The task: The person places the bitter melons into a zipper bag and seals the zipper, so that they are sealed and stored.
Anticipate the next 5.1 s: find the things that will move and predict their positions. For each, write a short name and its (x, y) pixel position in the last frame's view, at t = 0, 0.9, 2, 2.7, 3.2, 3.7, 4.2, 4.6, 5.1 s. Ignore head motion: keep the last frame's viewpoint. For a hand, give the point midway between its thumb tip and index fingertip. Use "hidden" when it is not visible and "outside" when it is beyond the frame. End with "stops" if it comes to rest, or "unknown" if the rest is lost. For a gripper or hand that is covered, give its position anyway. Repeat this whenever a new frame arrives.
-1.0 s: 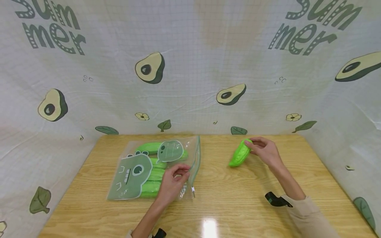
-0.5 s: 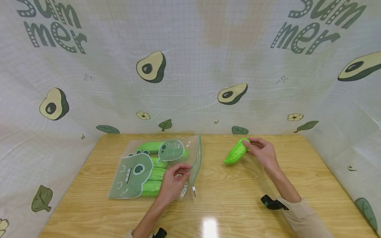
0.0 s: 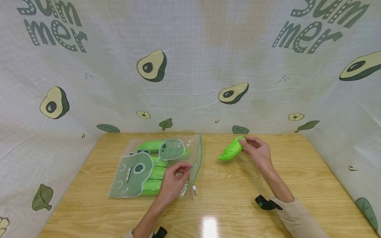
green bitter melon: (232, 149) (217, 149) (204, 152) (197, 156) (194, 158) (188, 161) (184, 160) stops
right hand: (245, 141) (230, 139) (212, 144) (205, 147) (201, 150) (197, 153) (195, 155) (195, 157) (194, 162)

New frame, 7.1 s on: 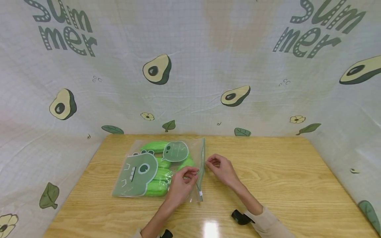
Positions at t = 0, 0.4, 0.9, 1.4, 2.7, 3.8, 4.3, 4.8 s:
left hand: (199, 176) (202, 179) (202, 189) (204, 196) (206, 212) (209, 208) stops
right hand: (208, 164) (210, 168) (213, 175) (214, 182) (203, 204) (203, 201) (203, 199) (203, 195)

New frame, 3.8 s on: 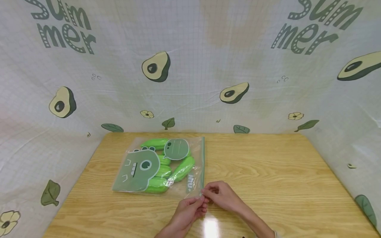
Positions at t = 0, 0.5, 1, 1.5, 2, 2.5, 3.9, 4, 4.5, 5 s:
right hand: (203, 197) (202, 195) (203, 191) (203, 187) (204, 184) (204, 181) (205, 170) (205, 170) (204, 167) (205, 165)

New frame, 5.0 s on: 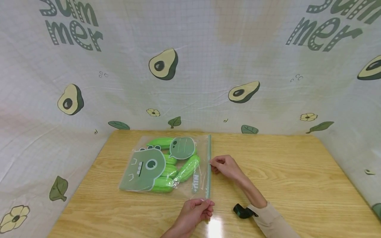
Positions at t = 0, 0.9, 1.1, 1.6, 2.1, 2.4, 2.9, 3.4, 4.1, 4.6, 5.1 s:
right hand: (211, 166) (211, 160) (211, 159) (211, 156) (211, 154) (211, 152) (211, 149) (211, 146) (212, 142) stops

